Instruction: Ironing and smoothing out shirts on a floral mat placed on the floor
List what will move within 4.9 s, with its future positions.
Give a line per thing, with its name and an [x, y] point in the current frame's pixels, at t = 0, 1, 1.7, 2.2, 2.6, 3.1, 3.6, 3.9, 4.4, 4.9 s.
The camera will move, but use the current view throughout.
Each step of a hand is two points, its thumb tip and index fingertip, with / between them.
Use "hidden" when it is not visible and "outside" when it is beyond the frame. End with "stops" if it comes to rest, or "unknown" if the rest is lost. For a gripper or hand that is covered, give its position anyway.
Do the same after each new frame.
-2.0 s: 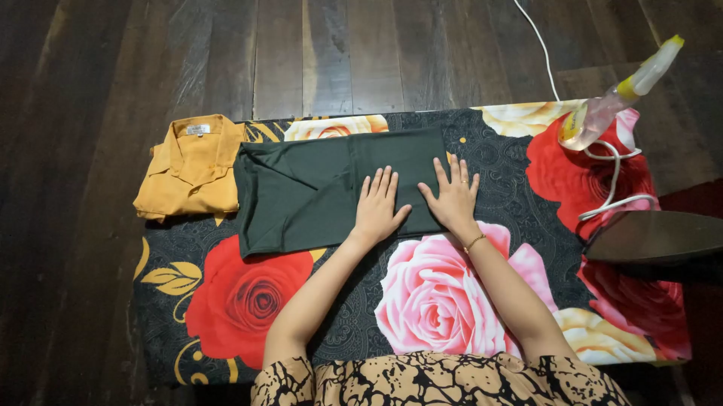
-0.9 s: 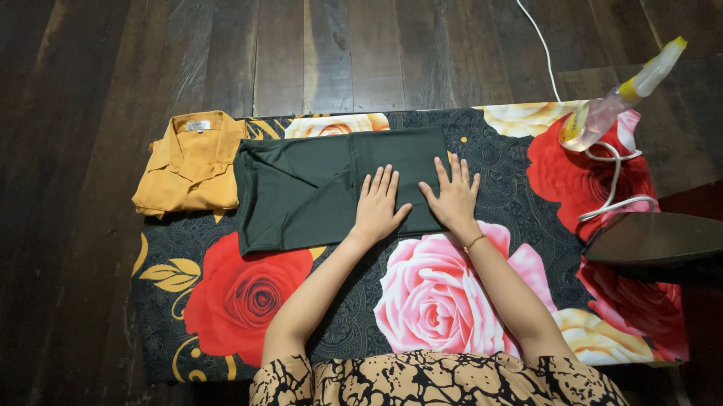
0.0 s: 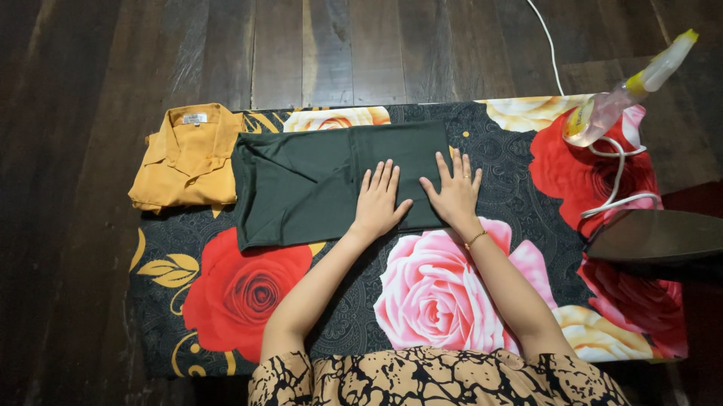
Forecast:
dark green T-shirt: [342, 183] [342, 184] [407, 186] [378, 194] [369, 176] [353, 189] [353, 190] [349, 189] [355, 189] [365, 185]
left hand: [411, 202]/[395, 166] [409, 203]/[394, 167] [468, 199]/[452, 167] [429, 172]/[427, 165] [356, 172]/[343, 150] [314, 190]/[304, 170] [309, 206]/[281, 174] [359, 183]/[348, 159] [329, 201]/[303, 176] [326, 162]/[307, 149]
right hand: [421, 180]/[438, 153] [436, 180]/[443, 173] [507, 165]/[502, 150] [431, 197]/[421, 183] [444, 171]/[441, 164] [440, 175]/[438, 170] [427, 177]/[432, 161] [356, 177]/[354, 151] [393, 147]/[406, 127] [399, 173]/[399, 145]

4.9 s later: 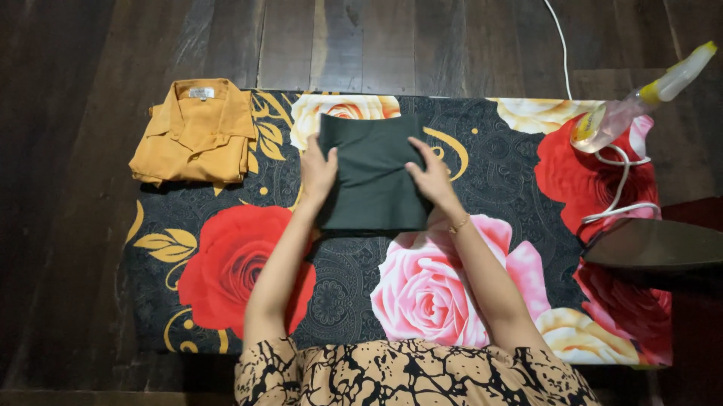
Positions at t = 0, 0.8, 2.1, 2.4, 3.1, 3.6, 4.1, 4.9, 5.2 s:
dark green T-shirt: [372, 175] [401, 161] stops
black iron with white cord: [661, 249] [661, 249] [434, 173] [438, 121] [445, 169] [455, 114] [433, 109] [403, 117] [394, 105]
left hand: [334, 148]/[315, 133] [455, 184]/[441, 144] [367, 194]/[334, 163] [368, 193]/[335, 163] [368, 170]/[339, 139] [367, 142]/[353, 110] [368, 141]/[346, 110] [356, 141]/[346, 150] [353, 144]/[345, 149]
right hand: [407, 166]/[410, 137] [599, 289]/[599, 296] [436, 150]/[440, 150] [440, 94]/[443, 87] [448, 144]/[453, 141] [454, 92]/[453, 80] [430, 86]/[431, 78] [401, 111]/[399, 100] [390, 87]/[395, 79]

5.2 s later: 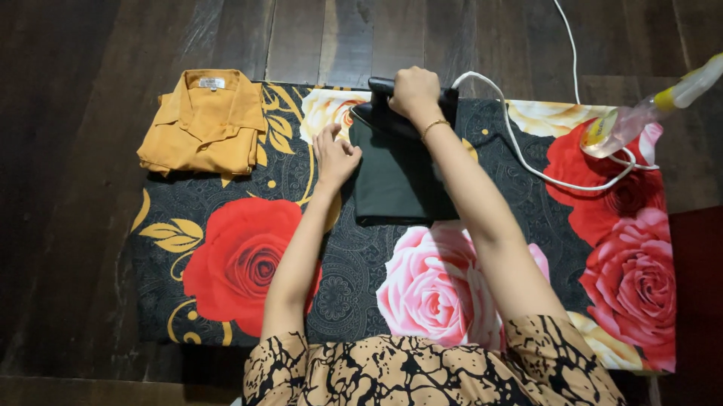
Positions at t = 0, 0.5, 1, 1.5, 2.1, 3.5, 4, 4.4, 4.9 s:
black iron with white cord: [403, 114] [414, 137] [420, 158] [416, 180] [412, 204] [412, 237] [561, 241] [601, 213] [594, 219]
left hand: [357, 149]/[350, 154] [346, 139]/[342, 138] [347, 140]/[348, 129] [356, 147]/[355, 122] [363, 149]/[363, 127] [350, 142]/[354, 122] [340, 135]/[338, 133] [342, 141]/[336, 124] [341, 174]/[328, 151]
right hand: [398, 94]/[402, 87] [410, 120]/[415, 111] [412, 144]/[418, 135] [411, 170]/[414, 159] [409, 192]/[409, 186] [409, 235]/[413, 225] [620, 234]/[606, 228] [622, 224]/[633, 217] [585, 262]/[591, 268]

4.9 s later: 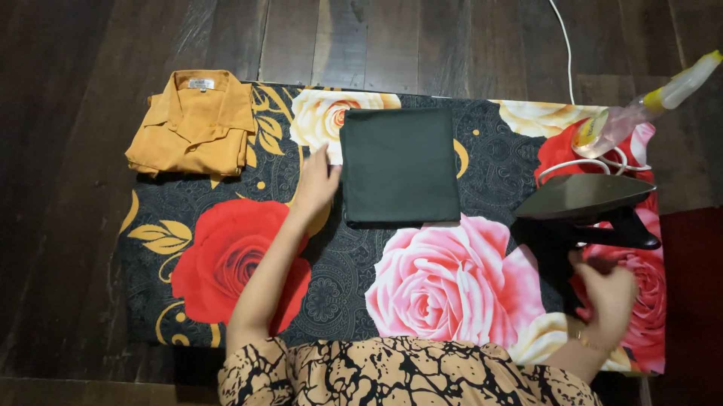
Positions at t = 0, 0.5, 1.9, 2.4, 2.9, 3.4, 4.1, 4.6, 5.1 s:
dark green T-shirt: [400, 166] [400, 166] [411, 168] [396, 151] [396, 170] [399, 174] [402, 172] [397, 176] [397, 176]
left hand: [337, 166]/[324, 143] [362, 199]/[341, 190] [371, 182]/[359, 166] [349, 184]/[355, 178] [352, 220]/[359, 213] [349, 128]/[339, 113] [363, 125]/[342, 104] [394, 149]/[371, 118] [365, 163]/[339, 134]
right hand: [581, 254]/[587, 260] [431, 240]/[433, 225] [420, 113]/[418, 74] [460, 190]/[461, 175] [454, 221]/[450, 206] [451, 137]/[461, 124] [444, 130]/[453, 121] [413, 149]/[439, 126] [430, 174]/[453, 147]

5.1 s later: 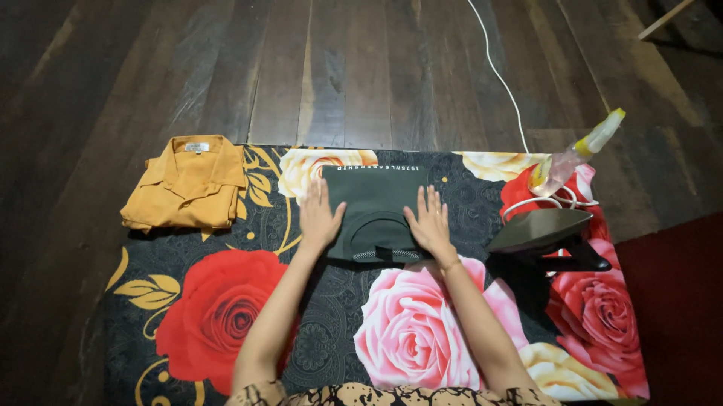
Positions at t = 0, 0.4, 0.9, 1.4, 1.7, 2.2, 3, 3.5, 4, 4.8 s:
black iron with white cord: [544, 237] [544, 237] [544, 237] [543, 236] [512, 217] [408, 205] [400, 207] [434, 227] [397, 193] [398, 192]
left hand: [345, 202]/[320, 177] [337, 252]/[316, 218] [363, 271]/[355, 225] [404, 292]/[409, 258] [357, 265]/[364, 246] [323, 235]/[314, 240] [327, 237]/[313, 242] [368, 247]/[358, 216] [396, 291]/[395, 251] [330, 229]/[314, 209]
right hand: [404, 209]/[422, 185] [451, 306]/[445, 276] [562, 278]/[582, 256] [552, 258]/[561, 243] [530, 217]/[534, 207] [406, 195]/[409, 181] [396, 195]/[398, 187] [446, 214]/[445, 201] [397, 184]/[395, 171] [400, 174]/[399, 167]

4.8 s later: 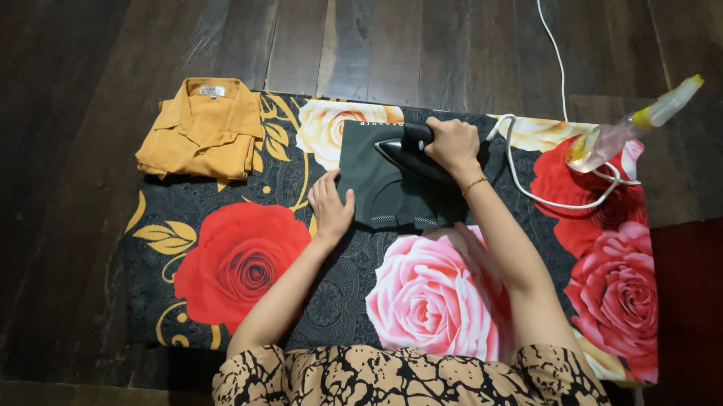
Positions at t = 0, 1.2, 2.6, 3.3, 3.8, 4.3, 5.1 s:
black iron with white cord: [427, 157] [452, 181] [459, 198] [457, 217] [448, 189] [448, 191] [422, 190]
left hand: [351, 191]/[336, 169] [352, 198]/[340, 175] [352, 198]/[342, 175] [353, 197]/[342, 174] [353, 198]/[341, 174] [352, 198]/[340, 173] [343, 212]/[334, 220]
right hand: [429, 138]/[429, 130] [465, 160]/[466, 153] [472, 183]/[476, 175] [473, 202]/[471, 191] [465, 170]/[467, 161] [465, 171]/[469, 164] [427, 179]/[428, 158]

